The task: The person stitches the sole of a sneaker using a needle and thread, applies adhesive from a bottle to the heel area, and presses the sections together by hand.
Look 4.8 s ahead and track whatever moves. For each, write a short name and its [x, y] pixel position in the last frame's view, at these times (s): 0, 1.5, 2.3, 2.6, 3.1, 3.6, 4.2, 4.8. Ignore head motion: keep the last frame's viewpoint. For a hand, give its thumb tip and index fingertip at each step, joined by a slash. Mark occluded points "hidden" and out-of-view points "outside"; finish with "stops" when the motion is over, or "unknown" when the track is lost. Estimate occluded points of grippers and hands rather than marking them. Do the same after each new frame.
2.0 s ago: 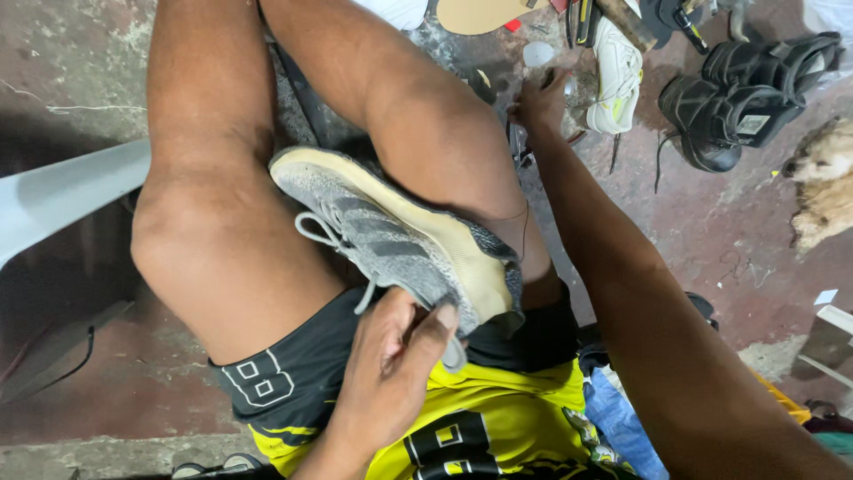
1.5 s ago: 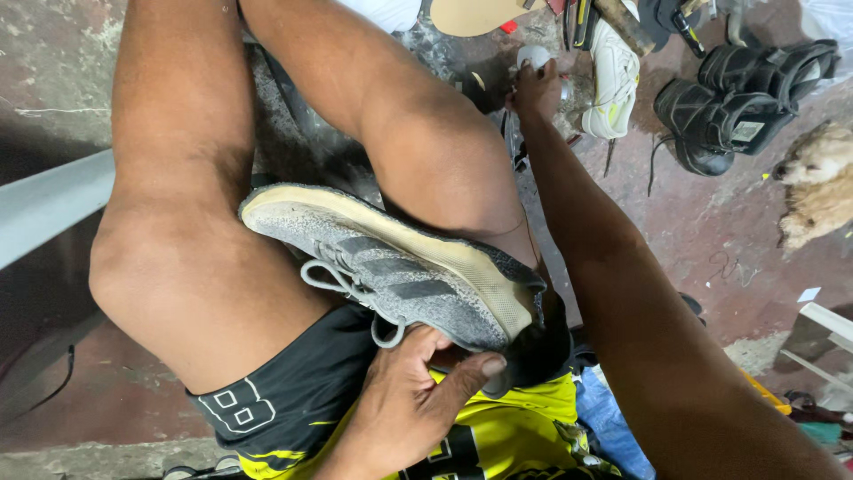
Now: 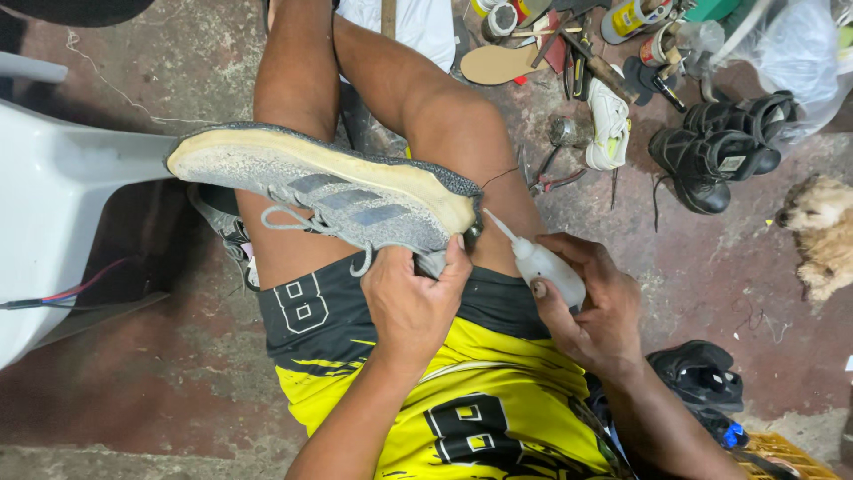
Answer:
gray knit sneaker with cream sole: [333, 193] [323, 183] [389, 154] [381, 152] [384, 137] [387, 169] [391, 233] [387, 224]
small translucent glue bottle: [546, 271] [540, 251] [575, 137] [533, 127] [531, 128] [525, 115] stops
black thread: [501, 175] [498, 173] [499, 174] [489, 177] [496, 179] [486, 193] [483, 186] [483, 186]
left hand: [457, 241]/[436, 231] [457, 234]/[441, 220] [433, 215]/[415, 185] [419, 210]/[404, 187] [416, 210]/[412, 181] [423, 253]/[419, 222] [415, 318]/[413, 282] [431, 322]/[418, 285]
right hand: [540, 279]/[552, 242] [523, 256]/[536, 217] [574, 136]/[576, 129] [524, 121]/[538, 119] [522, 133]/[536, 131] [502, 249]/[498, 236] [454, 302]/[447, 238] [444, 299]/[438, 238]

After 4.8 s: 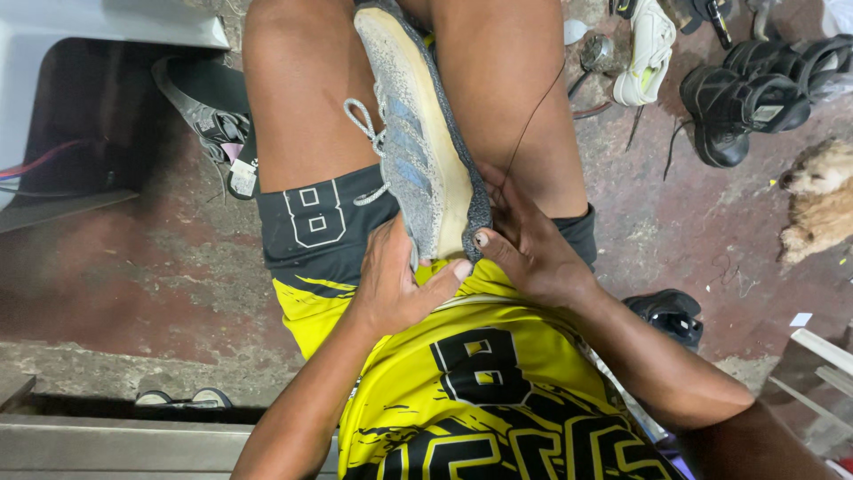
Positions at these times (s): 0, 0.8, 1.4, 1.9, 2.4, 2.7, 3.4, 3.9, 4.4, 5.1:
gray knit sneaker with cream sole: [420, 140] [422, 141] [423, 137] [417, 135] [433, 131] [426, 126] [426, 111] [422, 92] [427, 75] [429, 103]
stitching awl needle: hidden hidden hidden hidden hidden hidden [594, 83] hidden hidden [511, 205]
black thread: [533, 113] [533, 113] [533, 113] [533, 113] [533, 113] [533, 113] [561, 203] [542, 169] [543, 144] [545, 154]
left hand: [459, 262]/[447, 218] [475, 187]/[457, 177] [464, 200]/[452, 191] [458, 196]/[445, 187] [475, 197]/[459, 181] [465, 182]/[450, 163] [443, 163]/[414, 130] [454, 138]/[430, 120] [470, 131]/[452, 124] [487, 159]/[470, 153]
right hand: [472, 238]/[473, 167] [466, 232]/[466, 163] [464, 238]/[465, 160] [458, 247]/[465, 161] [512, 233]/[514, 158] [571, 234]/[569, 226] [585, 212]/[587, 208] [502, 118]/[506, 118] [534, 93]/[532, 94] [527, 215]/[511, 188]

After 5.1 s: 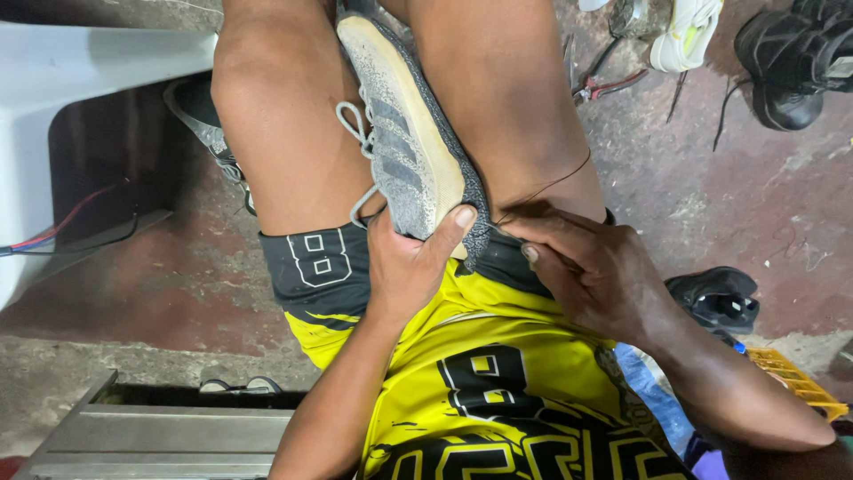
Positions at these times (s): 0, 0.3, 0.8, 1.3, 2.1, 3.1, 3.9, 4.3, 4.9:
gray knit sneaker with cream sole: [411, 136] [408, 138] [411, 138] [412, 134] [423, 128] [431, 134] [440, 132] [439, 134] [434, 136]
stitching awl needle: [513, 237] [501, 241] [501, 233] [498, 229] hidden hidden hidden [516, 217] [540, 237]
left hand: [478, 196]/[464, 182] [473, 198]/[459, 183] [479, 197]/[465, 183] [480, 196]/[467, 184] [485, 205]/[465, 192] [481, 206]/[455, 195] [485, 203]/[451, 197] [485, 208]/[464, 197] [477, 224]/[455, 249]
right hand: [533, 246]/[513, 218] [534, 254]/[502, 226] [536, 262]/[504, 229] [542, 263]/[502, 225] [539, 255]/[503, 224] [521, 241]/[498, 218] [502, 226]/[493, 210] [503, 225]/[515, 211] [512, 239]/[530, 233]

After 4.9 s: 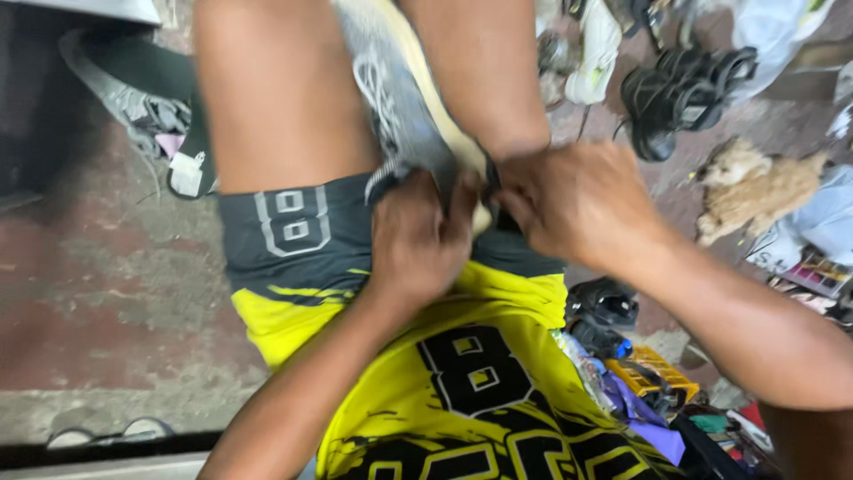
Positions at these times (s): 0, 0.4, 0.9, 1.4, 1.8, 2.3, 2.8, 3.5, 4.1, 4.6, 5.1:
gray knit sneaker with cream sole: [416, 104] [435, 119] [434, 126] [439, 129] [437, 132] [433, 130] [435, 129] [432, 131] [435, 119] stops
stitching awl needle: [524, 199] [537, 212] [546, 210] [548, 218] [544, 219] [537, 215] [536, 221] hidden hidden [548, 231] [522, 214]
left hand: [473, 180]/[444, 209] [431, 200]/[430, 182] [197, 205]/[177, 223] [441, 213]/[434, 205] [412, 192]/[427, 200] [438, 199]/[437, 201] [424, 211]/[438, 202] [431, 207]/[427, 200] [521, 222]/[436, 221] [505, 208]/[441, 223] [506, 207]/[451, 197]
right hand: [502, 198]/[516, 194] [508, 217]/[526, 215] [516, 212]/[531, 210] [516, 219]/[529, 215] [513, 218]/[527, 214] [508, 216]/[523, 212] [506, 215]/[525, 214] [500, 218]/[527, 221] [514, 222]/[545, 225] [538, 228]/[529, 232] [543, 221]/[535, 242]

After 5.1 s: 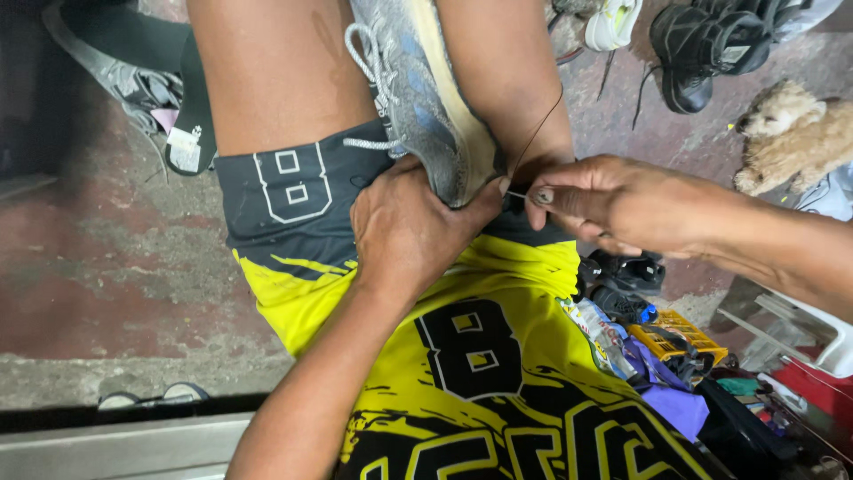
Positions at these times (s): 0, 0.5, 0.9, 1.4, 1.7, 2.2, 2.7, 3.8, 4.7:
gray knit sneaker with cream sole: [426, 93] [432, 99] [429, 92] [426, 95] [423, 90] [418, 92] [428, 91] [462, 74] [460, 83]
stitching awl needle: [525, 196] [528, 198] [532, 190] [536, 181] [537, 186] [547, 186] [527, 195] [537, 253] [556, 209]
black thread: [538, 131] [544, 129] [550, 124] [542, 126] [536, 138] [527, 131] [522, 136] [556, 128] [582, 129]
left hand: [505, 189]/[448, 180] [504, 191]/[458, 176] [506, 186]/[441, 192] [504, 182]/[443, 175] [501, 185]/[436, 177] [482, 185]/[426, 156] [477, 189]/[431, 157] [504, 204]/[504, 192] [524, 222]/[541, 125]
right hand: [547, 203]/[540, 225] [548, 208]/[532, 181] [541, 204]/[543, 190] [525, 198]/[573, 191] [556, 197]/[578, 202] [559, 201]/[579, 205] [534, 207]/[565, 214] [527, 284]/[519, 248] [507, 228]/[511, 221]

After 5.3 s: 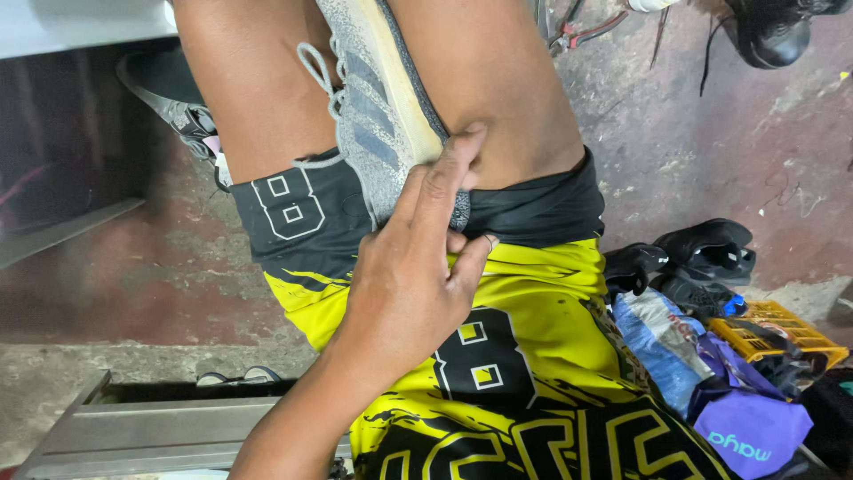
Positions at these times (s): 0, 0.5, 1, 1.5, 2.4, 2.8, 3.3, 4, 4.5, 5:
gray knit sneaker with cream sole: [389, 109] [396, 106] [426, 114] [424, 113] [418, 114] [407, 115] [415, 122] stops
stitching awl needle: [520, 219] [494, 228] [546, 211] [549, 204] [544, 213] [539, 209] [552, 215] [574, 209] [579, 176] [579, 103]
black thread: [558, 135] [555, 146] [559, 135] [563, 136] [553, 139] [545, 138] [565, 128] [573, 145] [537, 188] [521, 169]
left hand: [489, 245]/[469, 125] [489, 235]/[468, 121] [438, 213]/[436, 173] [403, 186]/[383, 222] [334, 222]/[326, 223] [292, 219]/[275, 198] [433, 229]/[429, 219] [446, 218]/[426, 223] [462, 219]/[449, 227] [446, 210]/[434, 230]
right hand: [731, 81]/[729, 49] [511, 219]/[497, 171] [478, 248]/[513, 162] [483, 235]/[520, 163] [475, 241]/[515, 161] [475, 244]/[510, 160] [514, 266]/[547, 140] [546, 221]/[555, 222] [593, 134]/[589, 166] [550, 123]/[549, 152]

